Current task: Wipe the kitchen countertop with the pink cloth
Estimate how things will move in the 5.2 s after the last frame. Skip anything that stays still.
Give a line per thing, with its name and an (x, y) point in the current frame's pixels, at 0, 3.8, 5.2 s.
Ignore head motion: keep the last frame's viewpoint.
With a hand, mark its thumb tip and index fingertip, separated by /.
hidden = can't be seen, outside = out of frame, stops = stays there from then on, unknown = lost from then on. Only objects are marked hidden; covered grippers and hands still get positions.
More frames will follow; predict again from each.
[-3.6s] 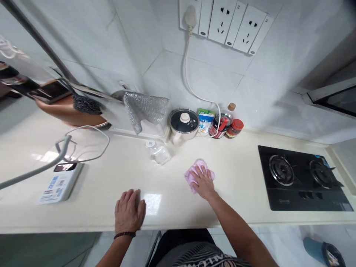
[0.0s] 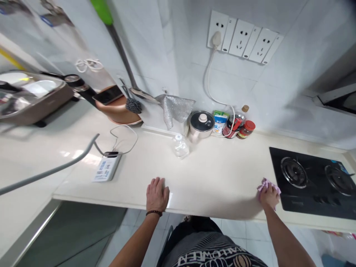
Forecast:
pink cloth: (268, 190) hidden (218, 146)

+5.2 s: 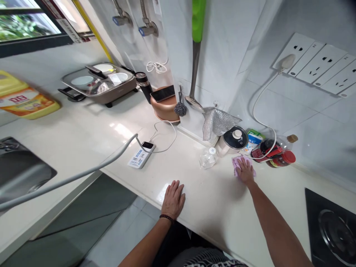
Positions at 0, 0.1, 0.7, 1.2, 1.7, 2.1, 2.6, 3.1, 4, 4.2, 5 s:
pink cloth: (243, 166) (246, 167) (240, 172) (229, 209) (267, 231) (228, 191) (254, 215) (230, 188) (242, 223) (224, 215) (255, 238)
clear plastic bottle with white cap: (209, 158) (209, 158) (209, 158) (209, 158) (209, 158) (209, 158) (209, 158) (209, 158) (209, 158) (207, 158) (201, 193)
left hand: (182, 195)/(184, 185) (182, 194)/(184, 185) (181, 194)/(183, 185) (183, 193)/(184, 185) (183, 193)/(184, 185) (183, 194)/(184, 185) (183, 193)/(184, 184) (184, 194)/(185, 184) (197, 182)/(189, 167) (209, 167)/(200, 151) (198, 197)/(208, 184)
right hand: (238, 167)/(237, 159) (241, 166)/(242, 159) (234, 174)/(235, 165) (223, 216)/(221, 202) (258, 230)/(260, 219) (220, 197)/(222, 185) (245, 217)/(245, 205) (223, 192)/(226, 182) (234, 221)/(239, 211) (216, 219)/(219, 204) (247, 231)/(253, 222)

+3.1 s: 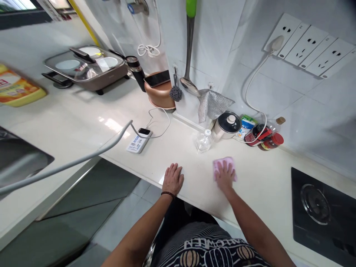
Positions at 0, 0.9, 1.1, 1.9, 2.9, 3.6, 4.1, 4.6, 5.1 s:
pink cloth: (225, 169) (235, 198) (219, 192) (246, 209) (246, 206) (213, 172) (183, 141) (214, 164) (172, 127)
clear plastic bottle with white cap: (204, 141) (204, 141) (203, 142) (198, 172) (239, 158) stops
left hand: (181, 175)/(182, 167) (194, 165)/(186, 151) (204, 150)/(196, 136) (195, 177)/(204, 166) (235, 167)/(234, 149) (214, 181)/(219, 172) (189, 149)/(189, 140) (213, 171)/(220, 166) (177, 132)/(175, 125)
right hand: (218, 173)/(220, 164) (228, 197)/(232, 189) (212, 196)/(215, 184) (239, 204)/(245, 198) (238, 206)/(243, 197) (240, 212)/(244, 201) (238, 218)/(244, 206) (237, 219)/(242, 203) (237, 219)/(244, 206)

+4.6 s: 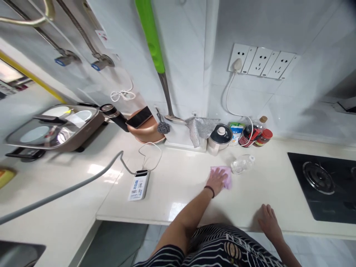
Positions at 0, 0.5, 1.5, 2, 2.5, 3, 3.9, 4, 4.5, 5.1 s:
pink cloth: (221, 177) (169, 155) (174, 173) (207, 190) (179, 194) (183, 212) (189, 169) (177, 169) (182, 209) (201, 177)
left hand: (223, 184)/(228, 176) (175, 159)/(171, 152) (181, 179)/(179, 169) (212, 200)/(212, 188) (184, 202)/(183, 190) (187, 221)/(189, 207) (194, 176)/(193, 167) (184, 176)/(182, 167) (185, 221)/(188, 211) (205, 182)/(210, 176)

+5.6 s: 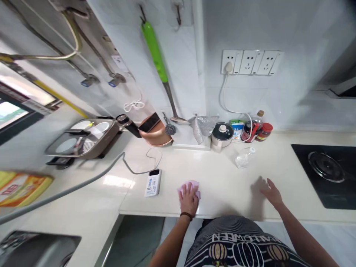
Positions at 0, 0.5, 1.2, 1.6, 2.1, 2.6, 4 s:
pink cloth: (190, 191) (186, 188) (185, 196) (180, 192) (179, 191) (219, 189) (178, 159)
clear plastic bottle with white cap: (244, 157) (243, 158) (240, 159) (214, 181) (233, 172) (252, 167) (252, 167)
left hand: (194, 196)/(197, 187) (190, 195)/(192, 184) (190, 203)/(192, 190) (185, 198)/(186, 187) (185, 195)/(180, 184) (223, 198)/(225, 183) (183, 160)/(181, 154)

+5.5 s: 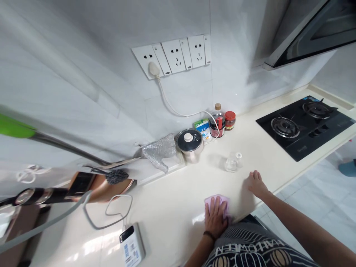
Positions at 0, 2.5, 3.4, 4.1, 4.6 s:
pink cloth: (217, 208) (161, 192) (178, 222) (225, 207) (169, 241)
left hand: (227, 218)/(225, 202) (166, 191)/(165, 184) (185, 224)/(181, 213) (233, 216)/(234, 202) (175, 240)/(169, 230)

